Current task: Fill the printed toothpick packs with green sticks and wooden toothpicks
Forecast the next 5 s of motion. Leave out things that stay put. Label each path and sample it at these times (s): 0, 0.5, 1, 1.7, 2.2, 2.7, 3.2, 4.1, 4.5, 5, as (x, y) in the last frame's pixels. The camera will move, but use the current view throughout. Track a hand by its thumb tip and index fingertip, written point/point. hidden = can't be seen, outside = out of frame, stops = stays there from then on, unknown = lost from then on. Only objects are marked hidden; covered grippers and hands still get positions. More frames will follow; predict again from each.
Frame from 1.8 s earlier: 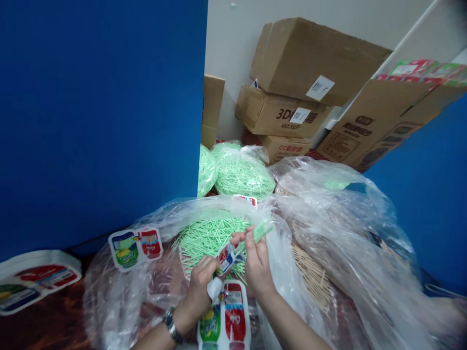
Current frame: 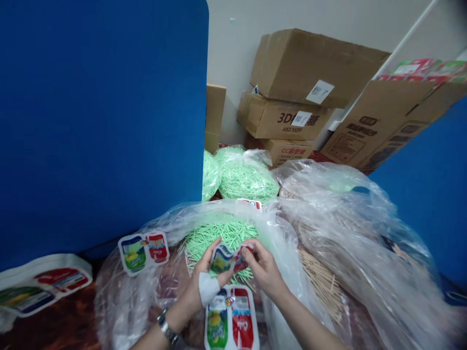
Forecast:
printed toothpick pack: (230, 260) (200, 287) (178, 270) (155, 252) stops
printed toothpick pack: (231, 318) (231, 318) (231, 318) (232, 316) (234, 302) (239, 290) (245, 282) (264, 296) (261, 298) (264, 294)
left hand: (230, 268)/(227, 249) (192, 290)/(195, 280) unknown
right hand: (247, 248)/(244, 250) (240, 285)/(235, 270) (243, 307)/(243, 287) (240, 292)/(243, 285) (246, 277)/(246, 282) (244, 274)/(247, 281) (313, 272)/(305, 263) (305, 279)/(304, 277) (305, 274)/(299, 270) (319, 266)/(314, 265)

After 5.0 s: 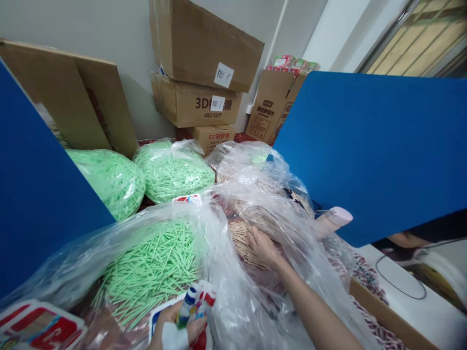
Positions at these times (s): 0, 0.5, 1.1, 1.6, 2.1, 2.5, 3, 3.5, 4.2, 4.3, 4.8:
printed toothpick pack: (196, 304) (197, 303) (195, 297) (197, 288) (196, 284) (190, 284) (183, 289) (188, 289) (180, 292) (175, 294) (165, 324)
bunch of wooden toothpicks: (250, 229) (248, 225) (250, 224) (250, 228) (221, 243) (215, 249) hidden hidden hidden hidden hidden
left hand: (204, 315)/(200, 318) (210, 317)/(202, 317) (203, 308)/(199, 310) (206, 297)/(202, 294) (199, 291)/(194, 299) (195, 287)/(189, 301) (190, 287)/(185, 300) (188, 296)/(182, 309) (188, 304)/(181, 311) (185, 304)/(179, 310) (174, 332)/(170, 325)
right hand: (251, 235)/(248, 235) (251, 232)/(251, 235) (249, 231)/(249, 236) (248, 227)/(244, 227) (216, 248)/(208, 248) (209, 255)/(198, 257) (193, 288)/(183, 257) (248, 246)/(241, 247) (201, 268)/(199, 258) (197, 280)/(188, 283) (163, 322)/(186, 318)

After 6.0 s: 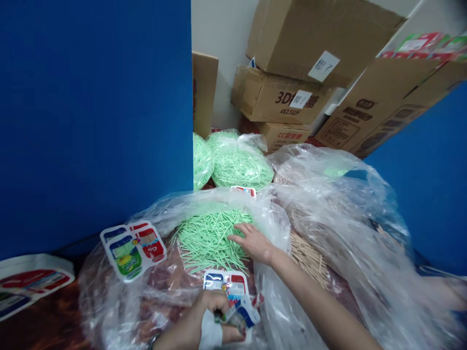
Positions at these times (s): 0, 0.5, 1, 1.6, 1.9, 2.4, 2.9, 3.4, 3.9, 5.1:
printed toothpick pack: (239, 311) (244, 309) (240, 302) (230, 281) (226, 271) (226, 258) (227, 257) (224, 257) (222, 251) (204, 280)
bunch of green sticks: hidden hidden hidden (242, 232) (246, 226) (266, 212) (260, 230) (247, 234) (231, 234) hidden
left hand: (238, 338)/(223, 328) (242, 336)/(225, 328) (244, 320)/(223, 320) unknown
right hand: (242, 243)/(230, 238) (235, 240)/(228, 239) (236, 231)/(230, 230) (236, 213)/(237, 223) (243, 209)/(239, 214) (262, 215)/(252, 217) (254, 230)/(243, 235) (241, 238)/(227, 233) (241, 233)/(235, 224) (232, 262)/(227, 258)

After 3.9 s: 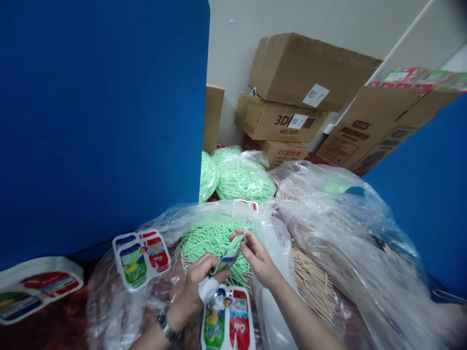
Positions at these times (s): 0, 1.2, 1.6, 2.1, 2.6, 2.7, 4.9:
printed toothpick pack: (227, 258) (210, 284) (213, 288) (189, 281) (150, 264) (150, 264) (168, 254)
printed toothpick pack: (228, 320) (228, 320) (228, 320) (228, 320) (228, 320) (228, 320) (253, 295)
left hand: (225, 270)/(221, 279) (207, 293)/(209, 285) (205, 295)/(211, 291) (180, 287)/(180, 280) (142, 266)/(125, 262) (141, 268)/(120, 258) (256, 312)/(247, 307)
right hand: (244, 243)/(239, 234) (235, 271)/(231, 267) (230, 294)/(219, 290) (244, 283)/(235, 268) (241, 306)/(245, 288) (240, 305)/(242, 283) (322, 301)/(320, 298)

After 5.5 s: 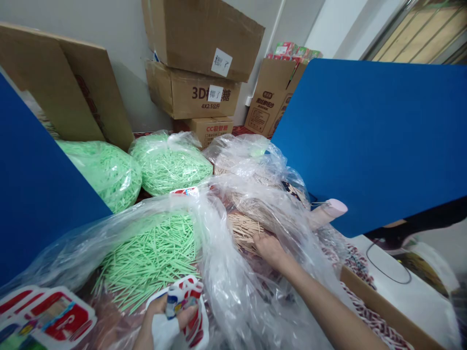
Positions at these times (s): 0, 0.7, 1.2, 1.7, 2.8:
printed toothpick pack: (183, 297) (191, 290) (218, 260) (224, 255) (230, 248)
bunch of wooden toothpicks: hidden (260, 229) (256, 223) (265, 229) (239, 242)
left hand: (196, 309)/(192, 304) (202, 292)/(198, 292) (223, 260)/(215, 274) (230, 258)/(223, 269) (235, 251)/(229, 261)
right hand: (259, 244)/(256, 242) (258, 231)/(254, 234) (250, 226)/(243, 224) (252, 234)/(242, 234) (248, 242)/(246, 218)

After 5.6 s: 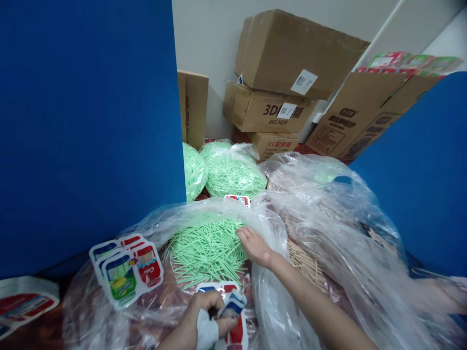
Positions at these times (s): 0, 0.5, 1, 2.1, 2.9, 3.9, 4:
printed toothpick pack: hidden (238, 307) (245, 315) hidden (222, 285) (214, 258) (213, 257)
bunch of green sticks: hidden hidden hidden hidden (237, 236) (244, 244) (242, 246)

